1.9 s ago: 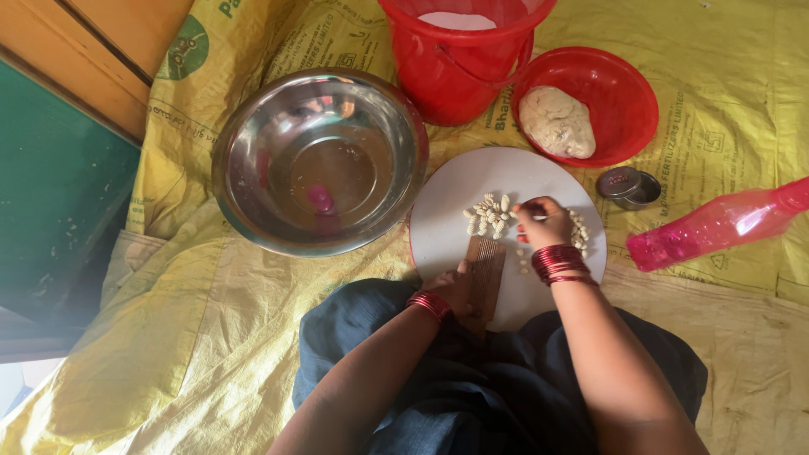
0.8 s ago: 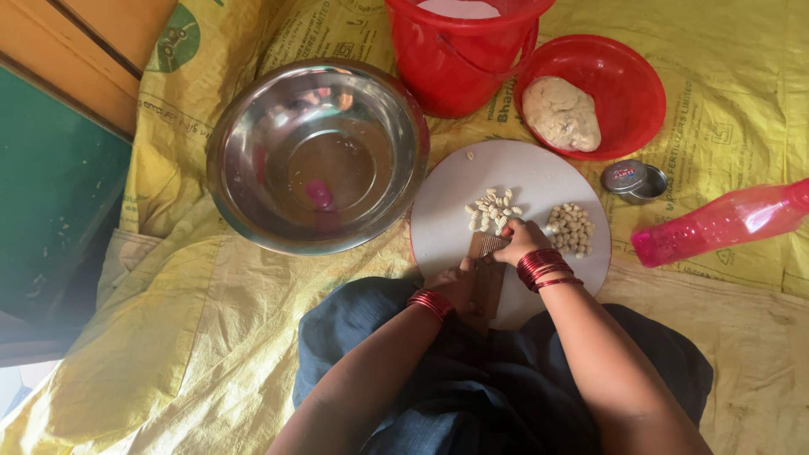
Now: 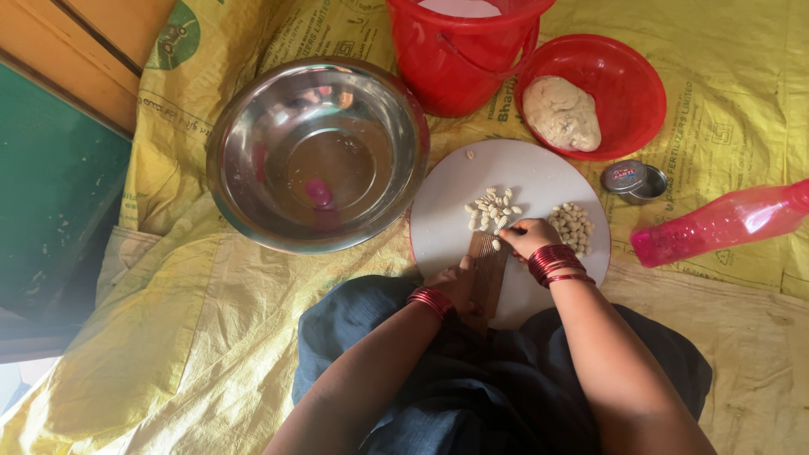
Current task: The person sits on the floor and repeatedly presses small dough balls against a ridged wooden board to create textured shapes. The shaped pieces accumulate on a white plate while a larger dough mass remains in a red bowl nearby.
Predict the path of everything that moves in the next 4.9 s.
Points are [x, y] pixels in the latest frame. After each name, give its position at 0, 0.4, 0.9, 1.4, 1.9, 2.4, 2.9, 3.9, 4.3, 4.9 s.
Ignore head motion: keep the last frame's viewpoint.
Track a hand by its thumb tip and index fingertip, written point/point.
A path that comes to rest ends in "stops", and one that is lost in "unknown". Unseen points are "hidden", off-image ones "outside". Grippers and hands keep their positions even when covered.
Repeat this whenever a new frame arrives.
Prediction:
small dough piece: [496, 244] [511, 225] hidden hidden hidden hidden hidden hidden hidden hidden
right hand: [500, 235]/[507, 237] [498, 231]/[503, 226] [520, 255]/[522, 249] [488, 258]/[498, 245] [492, 247]/[506, 242] [491, 244]/[502, 236] [520, 222]/[524, 216] [490, 256]/[511, 241] [494, 249]/[510, 242] [496, 247]/[502, 236]

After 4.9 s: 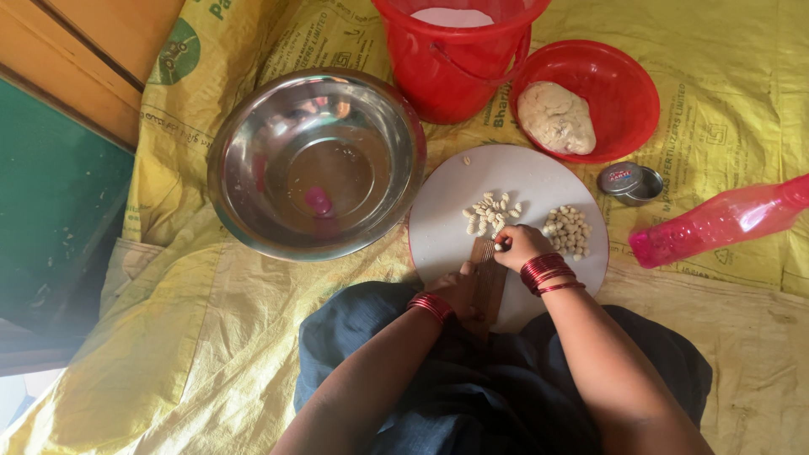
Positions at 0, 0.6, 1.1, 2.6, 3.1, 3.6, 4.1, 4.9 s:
right hand: [496, 253]/[501, 243] [562, 226]/[561, 215] [528, 231]/[529, 226] [496, 257]/[503, 249] [552, 226]/[548, 220] [526, 231]/[529, 225] [493, 270]/[512, 244] [497, 252]/[507, 246]

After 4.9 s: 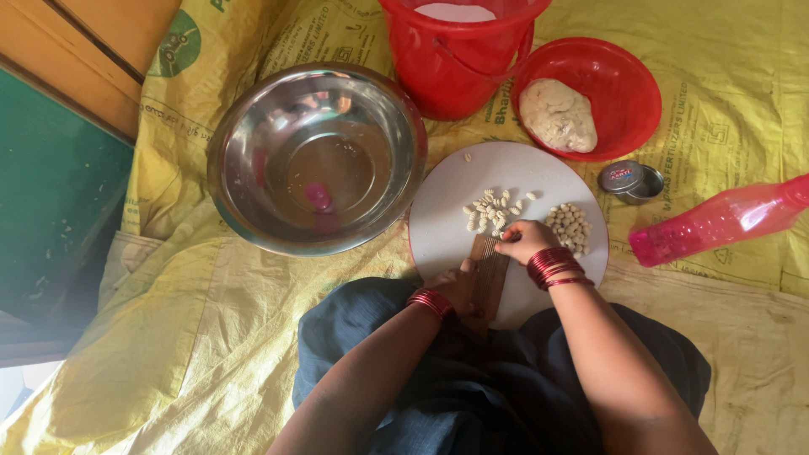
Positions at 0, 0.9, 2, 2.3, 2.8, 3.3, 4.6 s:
right hand: [498, 248]/[508, 243] [525, 234]/[522, 230] [500, 252]/[509, 247] [496, 255]/[506, 247] [545, 214]/[552, 210] [560, 236]/[568, 228] [496, 260]/[513, 247]

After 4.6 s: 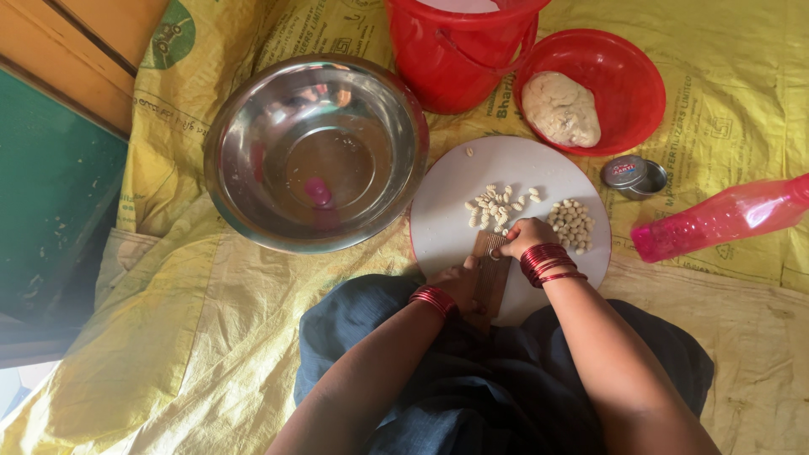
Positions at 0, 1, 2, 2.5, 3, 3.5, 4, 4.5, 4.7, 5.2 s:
small dough piece: [494, 254] [510, 223] hidden hidden hidden hidden hidden hidden hidden hidden
right hand: [495, 257]/[513, 243] [507, 228]/[514, 222] [492, 263]/[495, 251] [495, 259]/[514, 240] [504, 234]/[512, 231] [528, 210]/[534, 204] [550, 232]/[550, 230] [494, 259]/[495, 250] [496, 261]/[515, 239] [504, 244]/[512, 239]

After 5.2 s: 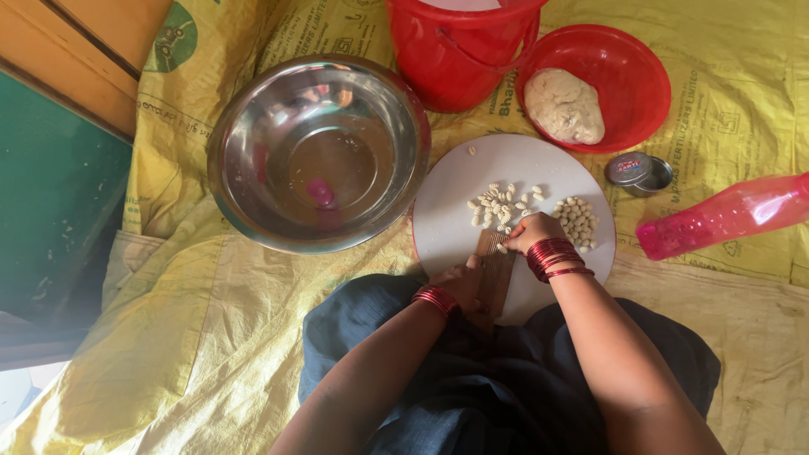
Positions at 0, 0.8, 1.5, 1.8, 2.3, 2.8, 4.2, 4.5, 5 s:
small dough piece: hidden hidden hidden hidden [494, 257] [504, 242] hidden hidden hidden
right hand: [505, 245]/[514, 240] [549, 205]/[554, 204] [553, 220]/[549, 217] [518, 229]/[520, 225] [497, 261]/[516, 235] [508, 236]/[509, 236] [550, 231]/[549, 225] [497, 259]/[497, 248] [497, 254]/[513, 239]

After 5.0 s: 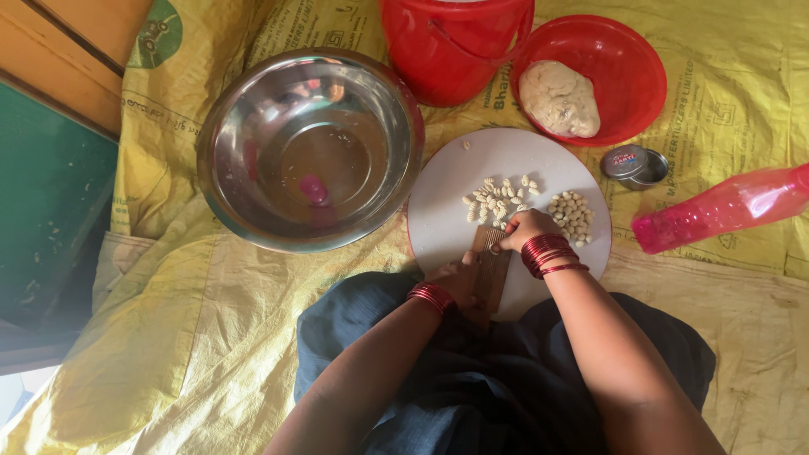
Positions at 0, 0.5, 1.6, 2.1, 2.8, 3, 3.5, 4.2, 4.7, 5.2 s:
small dough piece: hidden hidden hidden [489, 254] [500, 241] [497, 239] hidden hidden hidden hidden
right hand: [495, 252]/[511, 237] [506, 230]/[512, 231] [522, 244]/[523, 238] [490, 260]/[512, 235] [500, 236]/[508, 233] [496, 246]/[500, 238] [568, 214]/[571, 212] [504, 245]/[512, 238] [493, 260]/[515, 237] [508, 233]/[510, 236]

